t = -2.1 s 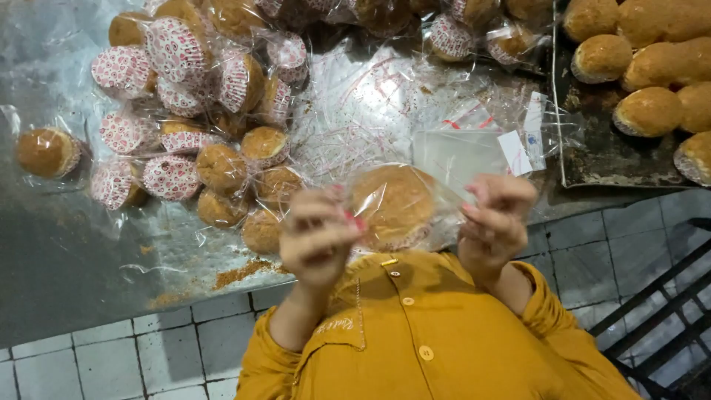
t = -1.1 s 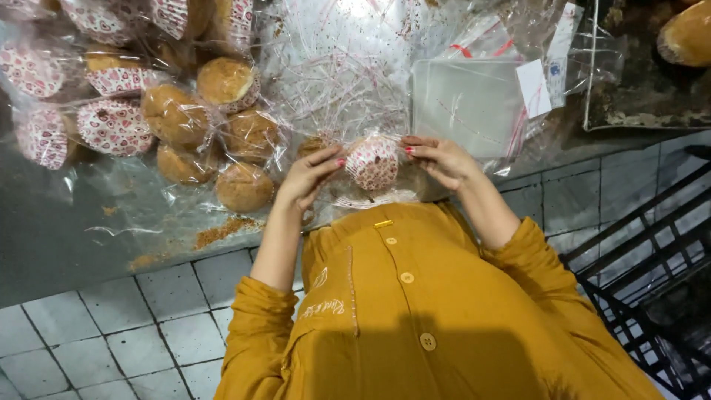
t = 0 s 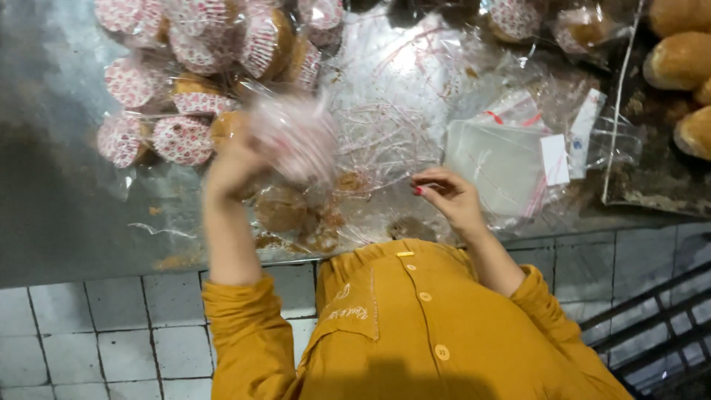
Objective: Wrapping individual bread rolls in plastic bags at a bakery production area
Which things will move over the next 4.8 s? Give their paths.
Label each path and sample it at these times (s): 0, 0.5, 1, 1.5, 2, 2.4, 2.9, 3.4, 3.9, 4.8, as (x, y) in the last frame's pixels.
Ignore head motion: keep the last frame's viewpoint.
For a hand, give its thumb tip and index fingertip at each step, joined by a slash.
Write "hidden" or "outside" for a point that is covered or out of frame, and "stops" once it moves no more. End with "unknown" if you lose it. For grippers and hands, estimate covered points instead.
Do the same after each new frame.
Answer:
bagged bread roll in heart-print liner: (293, 138) outside outside outside outside outside outside hidden hidden hidden
bagged bread roll in heart-print liner: (264, 42) (268, 34) (397, 156) (435, 294) (456, 256) (460, 244) (420, 156) (398, 209) (391, 196) (257, 89)
bagged bread roll in heart-print liner: (202, 13) (202, 13) (202, 13) (202, 13) (202, 13) (202, 13) (202, 13) hidden hidden (253, 36)
left hand: (285, 152)/(277, 120) (289, 57)/(241, 29) (394, 202)/(383, 180) (456, 207)/(454, 200) (232, 155)/(189, 118) (408, 209)/(419, 204) (346, 152)/(376, 154) (370, 205)/(366, 186) (369, 195)/(358, 167) (252, 35)/outside
right hand: (417, 191)/(417, 178) (410, 177)/(406, 167) (397, 167)/(427, 93) (418, 300)/(452, 193) (436, 247)/(510, 159) (502, 213)/(480, 201) (492, 158)/(461, 148) (430, 208)/(428, 186) (411, 187)/(412, 176) (425, 190)/(421, 178)

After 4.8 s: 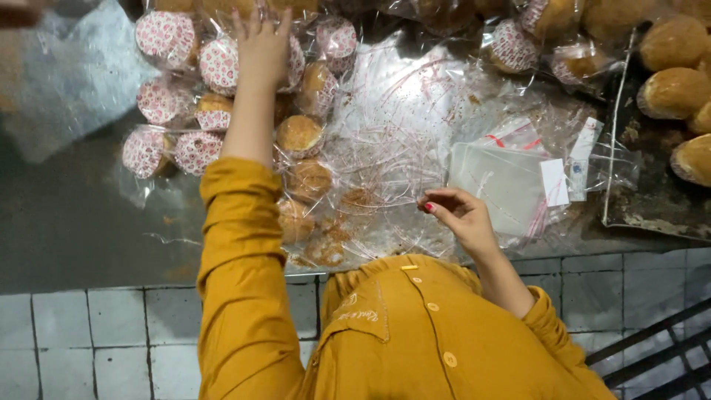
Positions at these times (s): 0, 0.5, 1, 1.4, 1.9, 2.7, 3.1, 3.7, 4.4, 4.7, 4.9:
bagged bread roll in heart-print liner: (277, 102) outside outside hidden hidden hidden hidden hidden hidden hidden hidden
bagged bread roll in heart-print liner: (278, 61) (394, 171) (437, 289) (459, 277) (462, 260) (431, 142) (403, 239) (400, 240) (412, 215) (406, 212) (333, 184)
left hand: (275, 62)/(290, 15) (393, 178)/(373, 123) (448, 222)/(450, 213) (249, 238)/(256, 208) (427, 216)/(424, 190) (366, 186)/(393, 192) (375, 233)/(372, 219) (372, 243)/(371, 216) (413, 247)/(422, 242) (419, 243)/(379, 174) (335, 196)/(313, 148)
right hand: (432, 206)/(428, 194) (402, 210)/(451, 130) (428, 300)/(450, 208) (441, 287)/(496, 184) (464, 267)/(506, 186) (502, 193)/(487, 191) (451, 220)/(445, 221) (436, 243)/(431, 227) (443, 208)/(441, 203) (421, 201)/(413, 197) (415, 204)/(419, 174)

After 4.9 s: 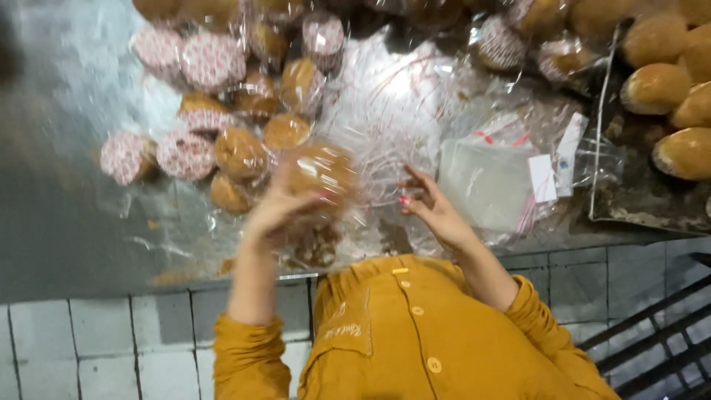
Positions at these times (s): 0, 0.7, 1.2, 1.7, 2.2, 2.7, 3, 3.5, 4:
bagged bread roll in heart-print liner: (320, 180) outside outside outside hidden hidden hidden hidden hidden
bagged bread roll in heart-print liner: hidden outside outside (389, 165) (414, 177) (421, 222) (437, 271) (437, 318) (463, 264)
bagged bread roll in heart-print liner: hidden outside outside (385, 96) (375, 123) stops
bagged bread roll in heart-print liner: hidden outside outside (352, 133) (337, 160) stops
bagged bread roll in heart-print liner: hidden hidden hidden (386, 36) (392, 54) stops
left hand: (322, 192)/(299, 144) outside outside (363, 136)/(365, 87) (411, 209)/(424, 204) (411, 254)/(369, 173) (414, 293)/(364, 197) (446, 233)/(456, 230) (230, 178)/(210, 152)
right hand: (403, 199)/(407, 169) (466, 62)/(448, 74) outside (390, 128)/(407, 110) (460, 166)/(435, 134) (439, 257)/(466, 190) (428, 299)/(450, 204) (407, 320)/(443, 226) (452, 255)/(512, 180)

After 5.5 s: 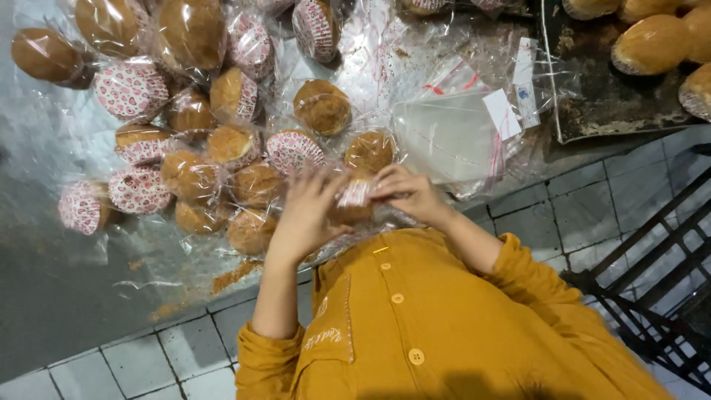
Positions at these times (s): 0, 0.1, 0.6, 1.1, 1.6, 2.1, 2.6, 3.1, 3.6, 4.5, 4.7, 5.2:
bagged bread roll in heart-print liner: (355, 198) (356, 220) outside hidden hidden hidden hidden hidden hidden hidden hidden hidden
bagged bread roll in heart-print liner: (322, 107) (322, 107) (322, 108) (354, 183) (369, 250) (376, 239) (383, 214) (345, 174) (347, 199) (258, 187) (36, 82) (36, 82)
bagged bread roll in heart-print liner: (369, 153) (369, 153) (369, 153) (369, 153) (369, 153) (369, 153) (369, 153) (369, 153) (369, 153) (369, 152) (369, 154) (382, 186)
left hand: (349, 230)/(353, 171) (354, 246)/(356, 183) (215, 185)/(171, 156) (374, 195)/(320, 146) (370, 195)/(373, 185) (174, 172)/(176, 159) (353, 175)/(352, 150) (300, 174)/(314, 167) (336, 223)/(324, 197) (246, 189)/(245, 165) (150, 151)/(113, 141) (365, 215)/(331, 153)
right hand: (374, 201)/(371, 195) (371, 214)/(365, 207) (348, 111)/(365, 84) (393, 180)/(422, 94) (381, 242)/(382, 171) (387, 248)/(403, 150) (411, 202)/(432, 128) (418, 146)/(408, 147) (405, 197)/(399, 172) (379, 167)/(384, 133) (366, 192)/(361, 136) (401, 189)/(376, 168)

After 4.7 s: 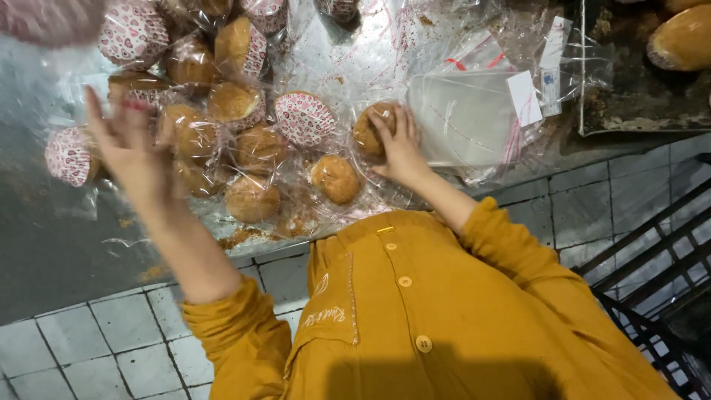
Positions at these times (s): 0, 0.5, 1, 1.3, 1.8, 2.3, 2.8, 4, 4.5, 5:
bagged bread roll in heart-print liner: (379, 131) (395, 166) (359, 132) (379, 142) (380, 194) (385, 232) (390, 224) (388, 140) (336, 122) (329, 180)
left hand: (147, 105)/(106, 90) (375, 194)/(341, 125) (342, 151)/(368, 151) (375, 220)/(361, 194) (367, 196)/(315, 127) (395, 145)/(402, 136) (368, 162)/(372, 157) (339, 159)/(345, 152) (282, 181)/(307, 172) (306, 190)/(283, 164)
right hand: (372, 171)/(373, 111) (415, 170)/(389, 146) (395, 208)/(424, 101) (405, 163)/(418, 111) (394, 200)/(414, 113) (391, 249)/(400, 138) (385, 246)/(407, 129) (462, 145)/(451, 139) (432, 139)/(404, 141) (356, 166)/(353, 143)

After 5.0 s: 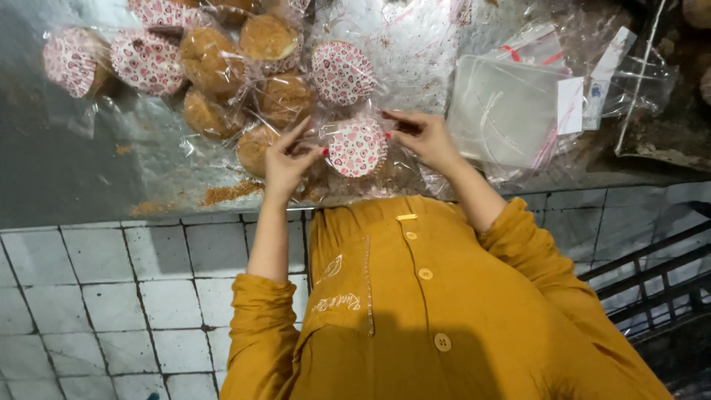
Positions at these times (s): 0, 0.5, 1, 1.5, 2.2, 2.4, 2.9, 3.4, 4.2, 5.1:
bagged bread roll in heart-print liner: (357, 147) (340, 150) hidden hidden hidden hidden hidden hidden hidden hidden
bagged bread roll in heart-print liner: (342, 72) (342, 72) (348, 68) (417, 102) (469, 205) (508, 229) (592, 272) (593, 219) (594, 252) (382, 143)
left hand: (326, 153)/(307, 120) (334, 170)/(339, 120) (384, 106)/(344, 41) (393, 85)/(383, 77) (457, 143)/(466, 132) (506, 153)/(524, 133) (560, 131)/(569, 135) (378, 106)/(385, 48) (535, 199)/(548, 197) (335, 168)/(320, 132)
right hand: (384, 139)/(386, 113) (397, 153)/(393, 145) (437, 127)/(440, 113) (393, 173)/(435, 89) (462, 225)/(494, 122) (459, 240)/(507, 135) (489, 251)/(566, 157) (535, 209)/(578, 164) (577, 264)/(585, 253) (429, 166)/(427, 139)

